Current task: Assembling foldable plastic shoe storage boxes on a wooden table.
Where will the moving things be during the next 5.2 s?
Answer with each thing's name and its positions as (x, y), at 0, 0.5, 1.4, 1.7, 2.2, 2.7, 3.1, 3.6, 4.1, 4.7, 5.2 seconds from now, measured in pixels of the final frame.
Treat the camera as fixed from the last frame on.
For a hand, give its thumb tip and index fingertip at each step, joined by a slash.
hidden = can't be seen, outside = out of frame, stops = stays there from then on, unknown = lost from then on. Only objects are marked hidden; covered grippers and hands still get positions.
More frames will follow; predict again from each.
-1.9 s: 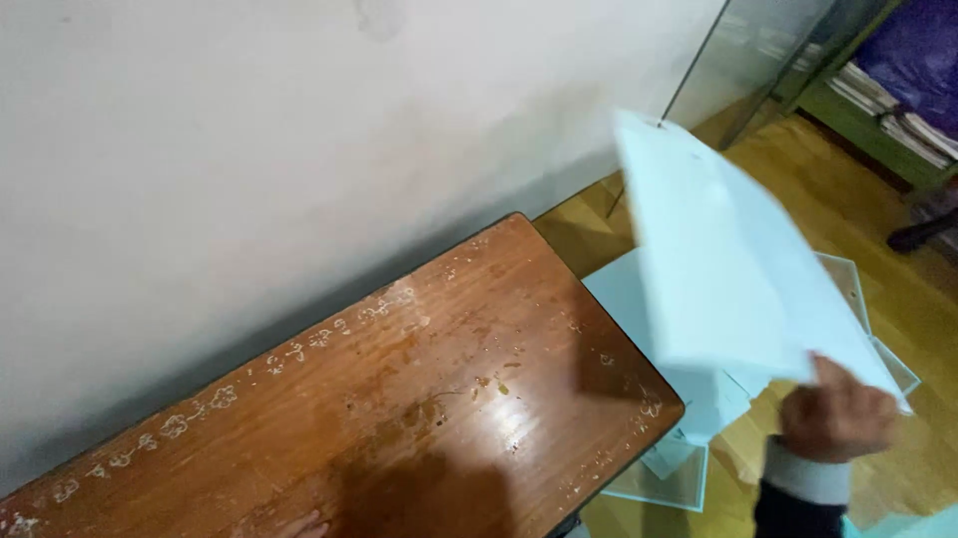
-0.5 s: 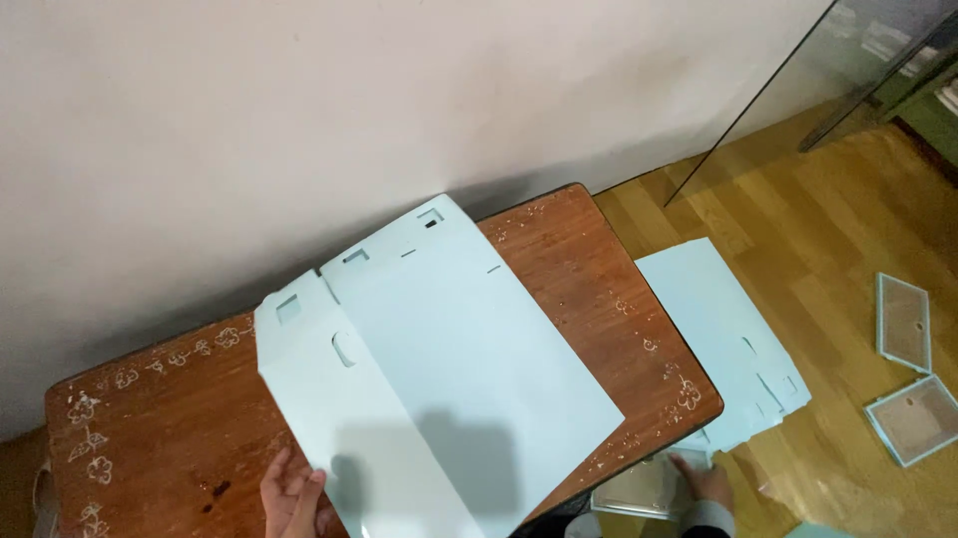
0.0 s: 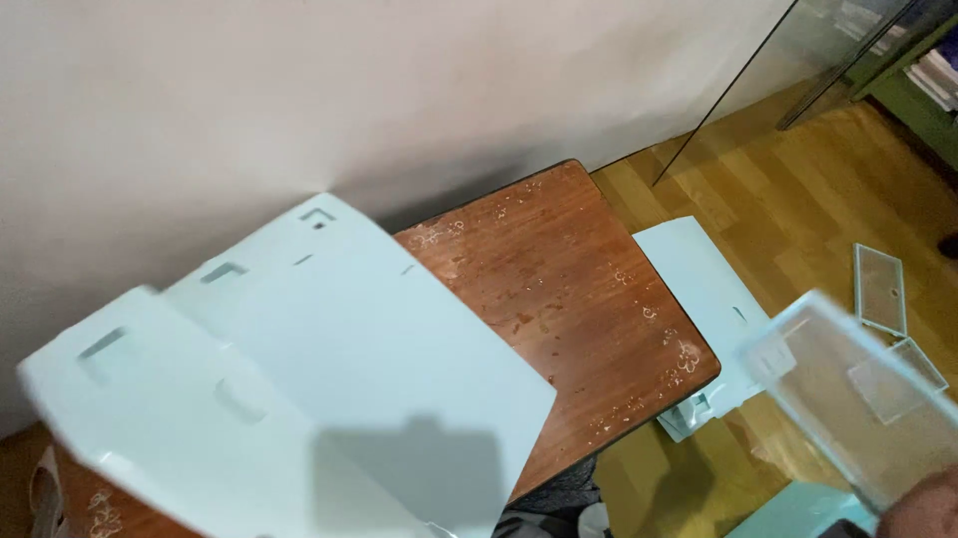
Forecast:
light blue foldable plastic box body: (365, 388) (307, 406) (345, 369) (369, 385) (404, 380) (410, 373) (408, 371) (409, 371) (409, 370) stops
clear door panel with blue frame: (853, 411) (604, 315) (599, 360) stops
right hand: (885, 461)/(909, 469) (682, 337)/(722, 307) (485, 412)/(490, 359) (426, 500)/(412, 437) outside (429, 530)/(440, 536) (437, 531)/outside (443, 532)/outside (445, 532)/outside (454, 527)/outside (453, 526)/(470, 537)

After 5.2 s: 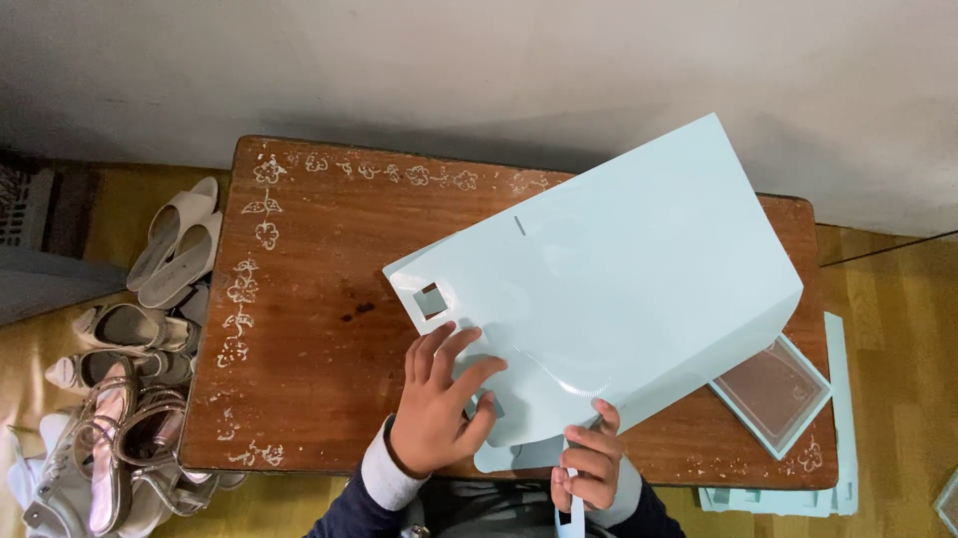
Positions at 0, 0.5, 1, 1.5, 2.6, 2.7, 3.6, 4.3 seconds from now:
light blue foldable plastic box body: (596, 299) (597, 301) (620, 330) (648, 380) (650, 305) (645, 299) (639, 314) (682, 336)
left hand: (485, 399)/(499, 364) (477, 386)/(491, 349) (429, 299)/(437, 290) (529, 344)/(545, 284) (519, 339)/(533, 316) (522, 353)/(532, 341) (556, 386)/(539, 334) (587, 364)/(552, 331)
right hand: (558, 460)/(576, 479) (556, 459)/(573, 475) (632, 505)/(652, 517) outside (663, 458)/(687, 460) (678, 457)/(700, 462) (690, 480)/(704, 486) (700, 455)/(779, 445)

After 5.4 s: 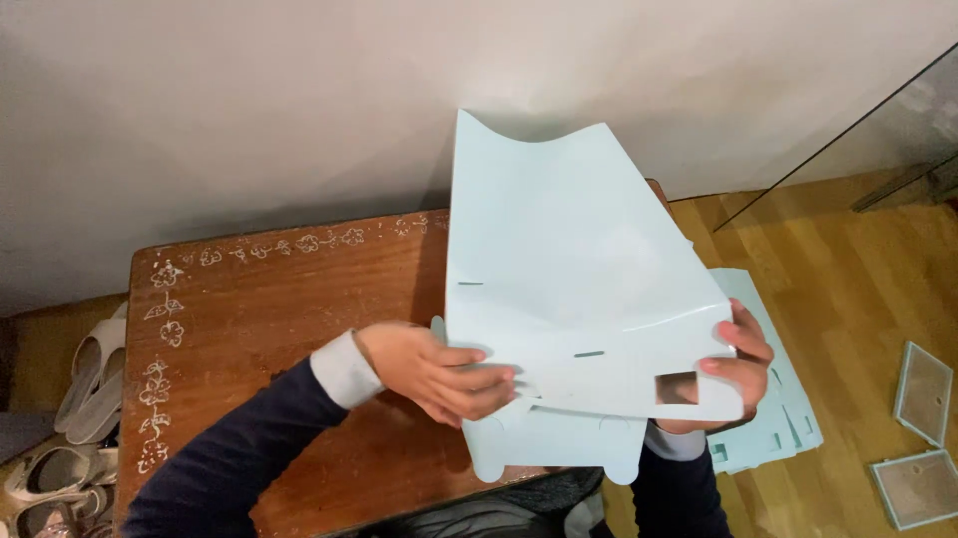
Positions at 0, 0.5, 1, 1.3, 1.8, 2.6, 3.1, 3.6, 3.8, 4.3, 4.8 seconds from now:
light blue foldable plastic box body: (576, 291) (558, 285) (563, 289) (559, 291) (562, 292) (565, 279) (577, 284) (577, 286) (575, 285) (567, 282) (550, 276)
left hand: (477, 411)/(509, 395) (480, 392)/(474, 376) (505, 406)/(493, 402) (491, 437)/(499, 426) (486, 442)/(497, 440) (491, 390)/(514, 388) (504, 389)/(501, 398) (519, 392)/(537, 378) (519, 394)/(530, 380) (539, 433)/(521, 381) (528, 406)/(516, 398)
right hand: (674, 370)/(705, 358) (654, 387)/(669, 390) (679, 445)/(667, 419) (668, 475)/(682, 434) (635, 425)/(664, 430) (631, 406)/(658, 409) (641, 405)/(677, 394) (666, 389)/(692, 388) (665, 381)/(691, 385) (649, 375)/(681, 377) (657, 361)/(670, 369)

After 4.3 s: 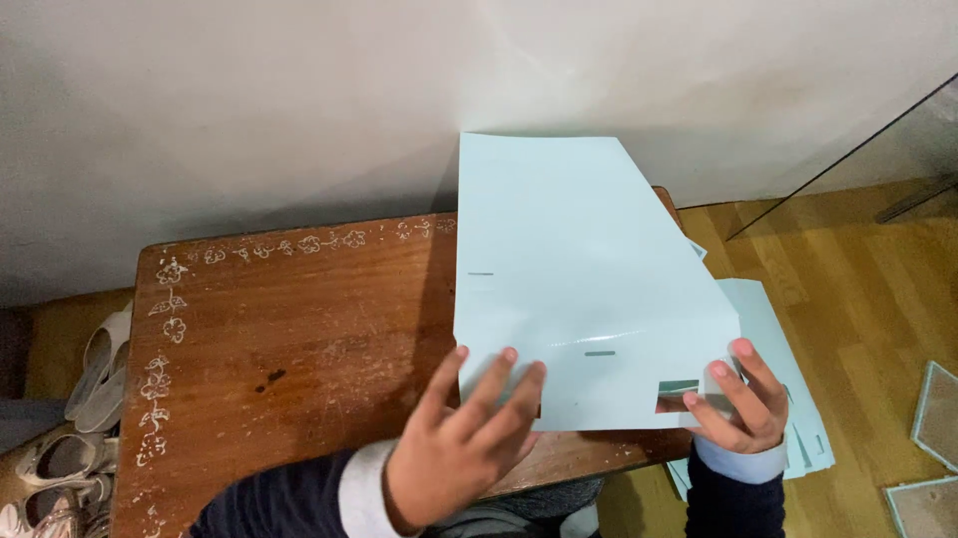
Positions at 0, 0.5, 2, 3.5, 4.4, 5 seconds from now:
light blue foldable plastic box body: (576, 291) (559, 286) (554, 272) (554, 259) (514, 288) (503, 292)
left hand: (542, 445)/(526, 391) (533, 417)/(520, 408) (497, 376)/(494, 357) (475, 372)/(471, 331) (442, 421)/(387, 389) (425, 419)/(427, 411)
right hand: (659, 389)/(691, 393) (667, 375)/(680, 383) (680, 359)/(699, 345) (648, 307)/(702, 300) (598, 380)/(636, 369) (595, 389)/(624, 382)

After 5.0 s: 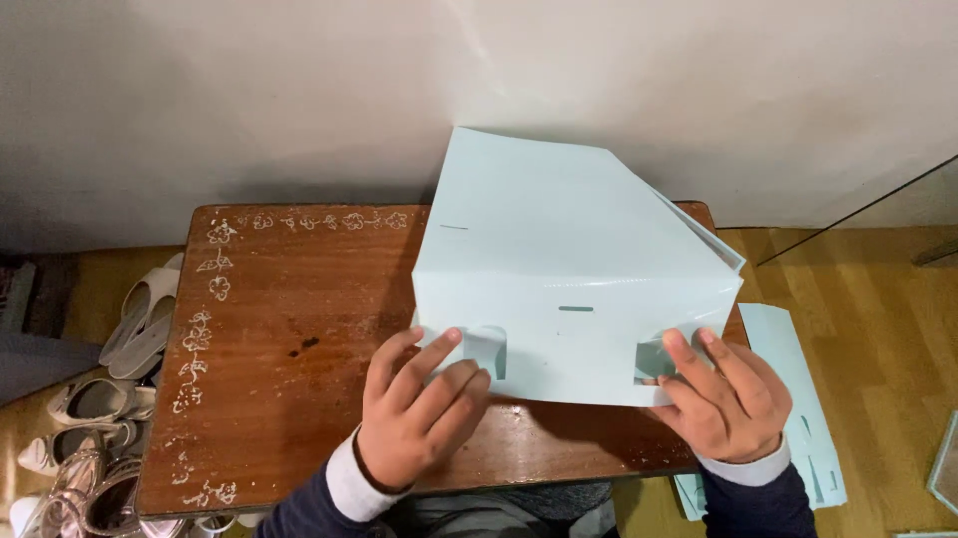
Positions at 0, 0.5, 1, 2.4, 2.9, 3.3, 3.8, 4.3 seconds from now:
light blue foldable plastic box body: (566, 272) (555, 289) (550, 273) (567, 219) (566, 212) (569, 199) (563, 203) (560, 207)
left hand: (479, 383)/(484, 374) (468, 397)/(479, 402) (454, 395)/(477, 369) (485, 304)/(496, 293) (468, 293)/(496, 293) (484, 289)/(500, 272) (484, 289)/(498, 274) (485, 290)/(493, 278)
right hand: (644, 377)/(675, 373) (653, 375)/(679, 389) (637, 356)/(664, 365) (668, 281)/(676, 287) (677, 252)/(686, 260) (665, 245)/(684, 231) (671, 239)/(679, 235) (657, 243)/(664, 247)

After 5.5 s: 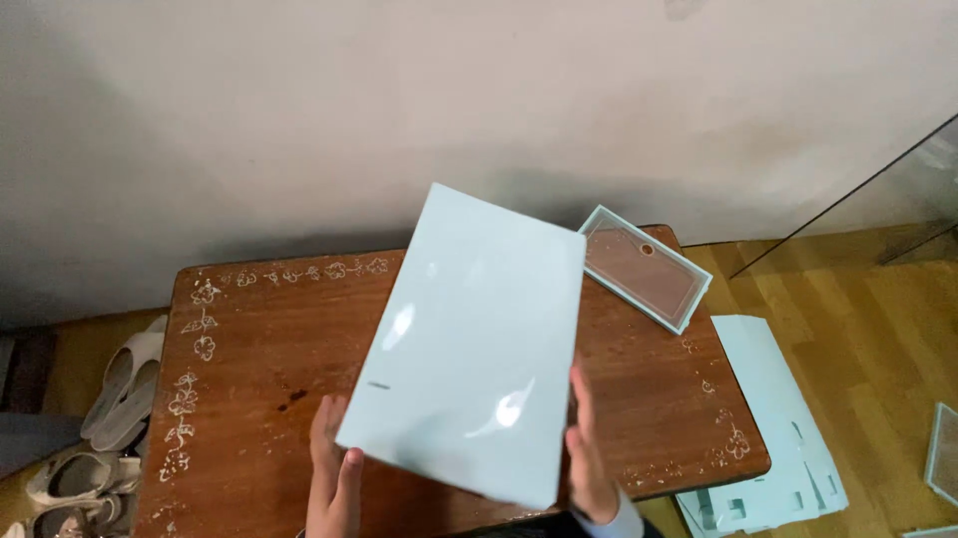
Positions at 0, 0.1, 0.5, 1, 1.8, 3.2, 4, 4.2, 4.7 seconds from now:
light blue foldable plastic box body: (472, 344) (457, 357) (462, 349) (412, 334) (447, 327) (372, 289) (364, 244) (331, 226) (453, 261)
clear door panel with blue frame: (641, 269) (641, 269) (641, 269) (641, 269) (641, 269) (664, 269) (704, 225) (707, 211) (626, 179)
left hand: (356, 437)/(332, 401) (348, 435)/(330, 404) (279, 368)/(267, 334) (337, 324)/(323, 255) (363, 415)/(377, 363) (240, 318)/(142, 210) (286, 304)/(264, 301) (205, 272)/(194, 270) (303, 252)/(289, 232)
right hand: (580, 429)/(573, 368) (560, 471)/(557, 397) (605, 476)/(654, 392) (532, 443)/(522, 419) (571, 441)/(565, 405) (725, 304)/(727, 303) (728, 307)/(732, 289) (725, 303)/(737, 288) (719, 259)/(737, 257)

